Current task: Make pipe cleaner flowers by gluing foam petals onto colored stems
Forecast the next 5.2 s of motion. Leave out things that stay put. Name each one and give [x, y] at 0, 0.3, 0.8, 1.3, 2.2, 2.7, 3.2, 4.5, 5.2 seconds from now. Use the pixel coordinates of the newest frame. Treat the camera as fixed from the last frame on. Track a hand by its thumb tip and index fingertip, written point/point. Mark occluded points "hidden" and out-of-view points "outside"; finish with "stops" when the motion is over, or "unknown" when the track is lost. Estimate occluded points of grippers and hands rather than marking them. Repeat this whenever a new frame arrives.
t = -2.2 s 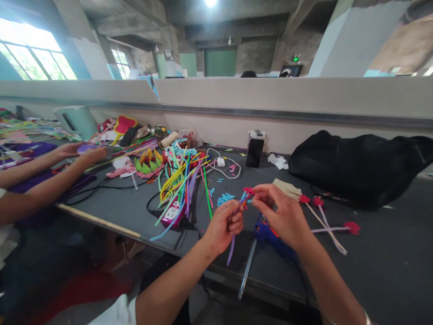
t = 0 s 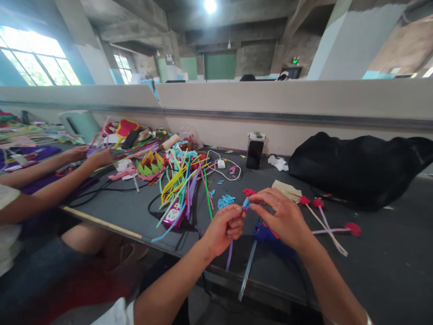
purple pipe cleaner flower with blue petals: [237, 224] [237, 224] [237, 224] [237, 224] [233, 220] [235, 224] [219, 212] [232, 218] [240, 223]
left hand: [241, 210]/[242, 217] [240, 208]/[242, 216] [241, 208]/[241, 216] [242, 210]/[241, 215] [238, 207]/[240, 208] [242, 212]/[243, 212] [220, 195]/[221, 197] [235, 201]/[238, 206] [242, 206]/[243, 214]
right hand: [254, 205]/[249, 202] [254, 205]/[250, 206] [253, 204]/[251, 207] [253, 203]/[251, 208] [260, 200]/[255, 198] [252, 206]/[250, 200] [251, 203]/[246, 203] [262, 199]/[254, 196] [256, 202]/[256, 199]

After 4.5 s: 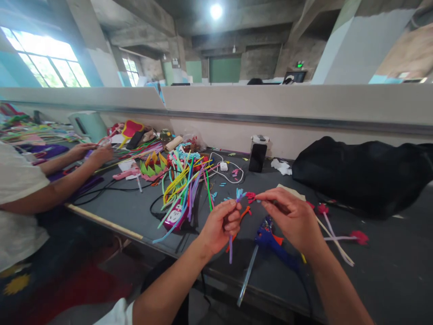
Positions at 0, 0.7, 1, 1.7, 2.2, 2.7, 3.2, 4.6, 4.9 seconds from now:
purple pipe cleaner flower with blue petals: [234, 222] [242, 227] [242, 228] [242, 228] [241, 227] [240, 227] [240, 228] [219, 218] [221, 218]
left hand: [237, 204]/[240, 210] [245, 209]/[245, 218] [245, 210]/[246, 218] [247, 212]/[246, 220] [243, 209]/[246, 214] [245, 208]/[247, 215] [246, 211]/[247, 216] [220, 196]/[225, 201] [223, 197]/[227, 201]
right hand: [265, 203]/[257, 200] [259, 207]/[259, 203] [259, 207]/[259, 205] [260, 208]/[259, 206] [264, 206]/[263, 203] [263, 206]/[260, 205] [256, 206]/[253, 208] [234, 198]/[235, 193] [238, 200]/[239, 199]

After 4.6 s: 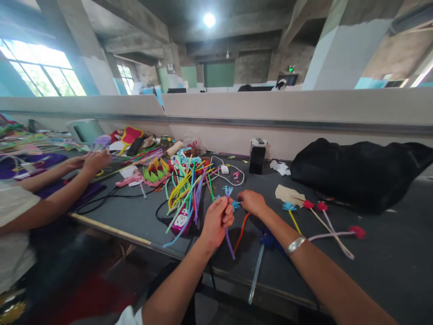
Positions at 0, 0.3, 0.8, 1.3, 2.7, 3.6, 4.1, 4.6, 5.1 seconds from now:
purple pipe cleaner flower with blue petals: [227, 219] [228, 219] [246, 226] [247, 230] [251, 234] stops
small blue petal: hidden [240, 200] [253, 210] [258, 214] [268, 216] [270, 213] [269, 214] [269, 214] hidden
left hand: [227, 198]/[231, 202] [230, 198]/[233, 203] [250, 208]/[251, 212] [259, 215]/[255, 218] [258, 215]/[264, 224] [266, 220]/[268, 230] [267, 221]/[268, 231] [266, 222]/[269, 233] [260, 217]/[267, 226]
right hand: [237, 199]/[238, 195] [242, 201]/[242, 200] [255, 216]/[253, 219] [261, 221]/[259, 222] [275, 215]/[273, 219] [276, 214]/[273, 218] [275, 214]/[274, 219] [275, 215]/[273, 220] [283, 213]/[279, 212]

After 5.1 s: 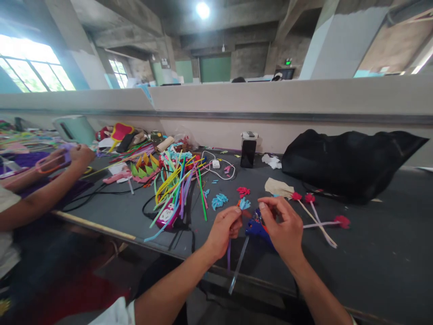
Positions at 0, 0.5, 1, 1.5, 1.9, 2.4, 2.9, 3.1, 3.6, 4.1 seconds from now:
purple pipe cleaner flower with blue petals: [233, 227] [234, 228] [235, 230] [230, 227] [240, 249] outside outside outside outside outside
left hand: [241, 210]/[249, 219] [241, 213]/[247, 215] [244, 216]/[247, 214] [237, 207]/[244, 208] [244, 227]/[248, 240] [236, 301]/[244, 319] outside outside outside outside
right hand: [263, 206]/[259, 205] [258, 212]/[255, 210] [259, 212]/[255, 208] [248, 213]/[246, 203] [252, 229]/[247, 226] outside outside outside outside outside

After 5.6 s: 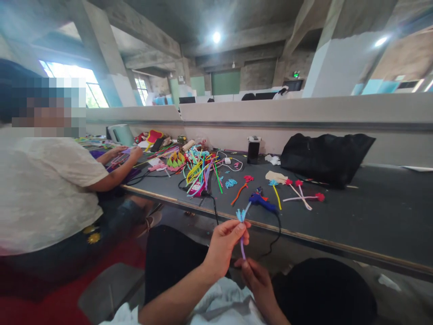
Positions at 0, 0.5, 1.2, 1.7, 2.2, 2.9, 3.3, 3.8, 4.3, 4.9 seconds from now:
purple pipe cleaner flower with blue petals: [242, 238] [232, 251] [226, 245] [222, 221] [229, 178] [223, 179] [225, 178] [230, 179] [235, 182] [236, 182]
blue hot glue gun: [260, 200] [260, 200] [260, 200] [260, 200] [260, 200] [260, 200] [260, 201] [281, 182] [259, 187] [257, 190]
left hand: [245, 225]/[250, 227] [240, 229]/[248, 234] [237, 230]/[239, 233] [228, 201]/[231, 205] [232, 165]/[233, 168] [227, 169]/[229, 172] [228, 169]/[227, 172] [233, 170]/[233, 174] [238, 174]/[237, 177] [239, 173]/[238, 177]
right hand: [245, 263]/[238, 270] [237, 281]/[238, 290] [240, 274]/[239, 280] [252, 259]/[249, 262] unknown

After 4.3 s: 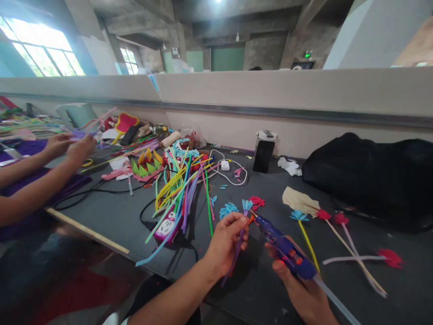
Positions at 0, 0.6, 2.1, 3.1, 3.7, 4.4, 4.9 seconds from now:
blue hot glue gun: [286, 247] [281, 249] [280, 249] [277, 250] [277, 250] [277, 248] [282, 249]
right hand: [273, 261]/[269, 248] [269, 262]/[270, 256] stops

